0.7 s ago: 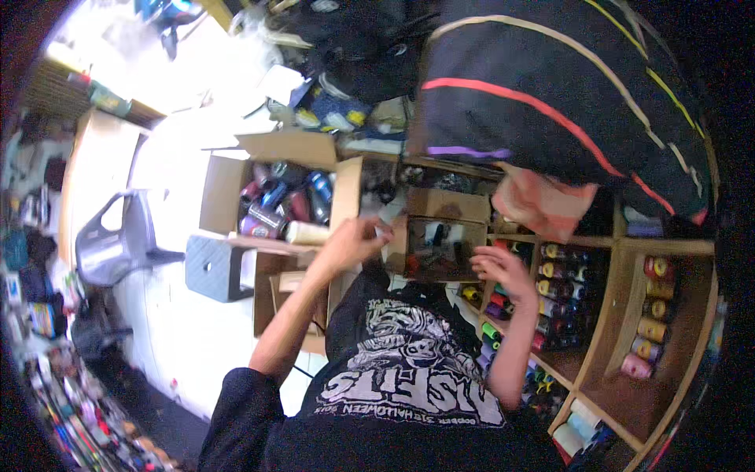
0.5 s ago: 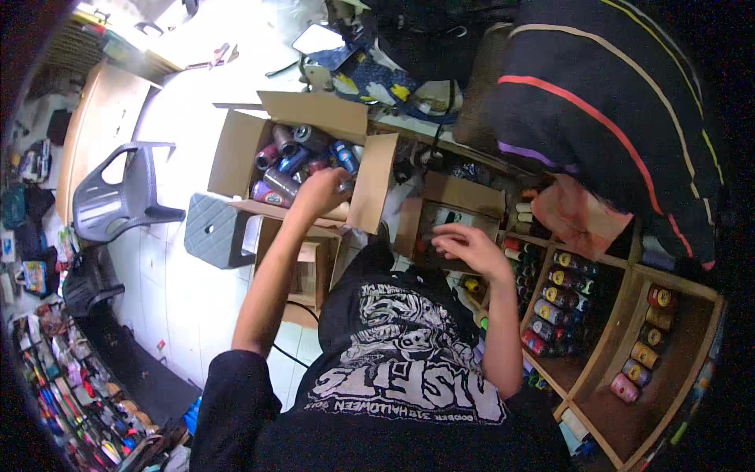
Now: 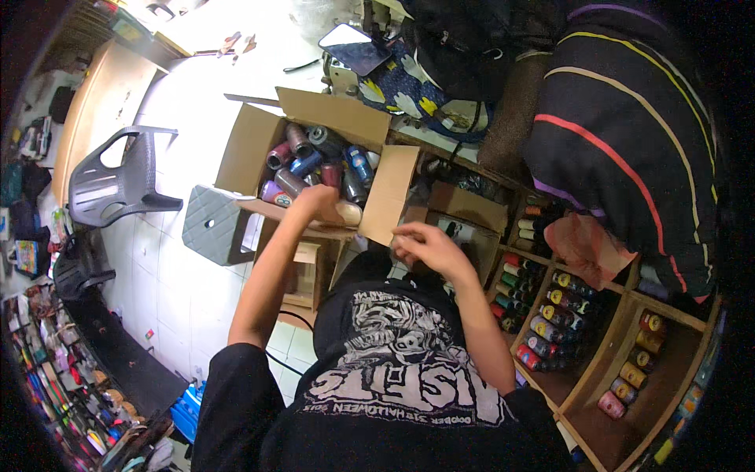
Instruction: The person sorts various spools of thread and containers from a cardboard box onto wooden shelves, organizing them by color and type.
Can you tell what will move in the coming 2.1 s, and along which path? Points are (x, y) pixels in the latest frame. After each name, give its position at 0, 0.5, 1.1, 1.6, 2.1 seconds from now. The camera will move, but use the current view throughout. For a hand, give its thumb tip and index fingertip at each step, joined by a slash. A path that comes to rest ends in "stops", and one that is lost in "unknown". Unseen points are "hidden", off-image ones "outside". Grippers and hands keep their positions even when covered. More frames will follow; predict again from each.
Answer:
cream thread spool in clear plastic wrap: (344, 214) (383, 206) (520, 269) (567, 318) (588, 338)
left hand: (337, 222)/(329, 208) (380, 235)/(382, 189) (455, 271)/(478, 232) (496, 304)/(520, 269) (517, 310)/(550, 286)
right hand: (399, 241)/(395, 236) (384, 228)/(395, 188) (511, 263)/(515, 255) (548, 304)/(561, 295) (551, 337)/(561, 338)

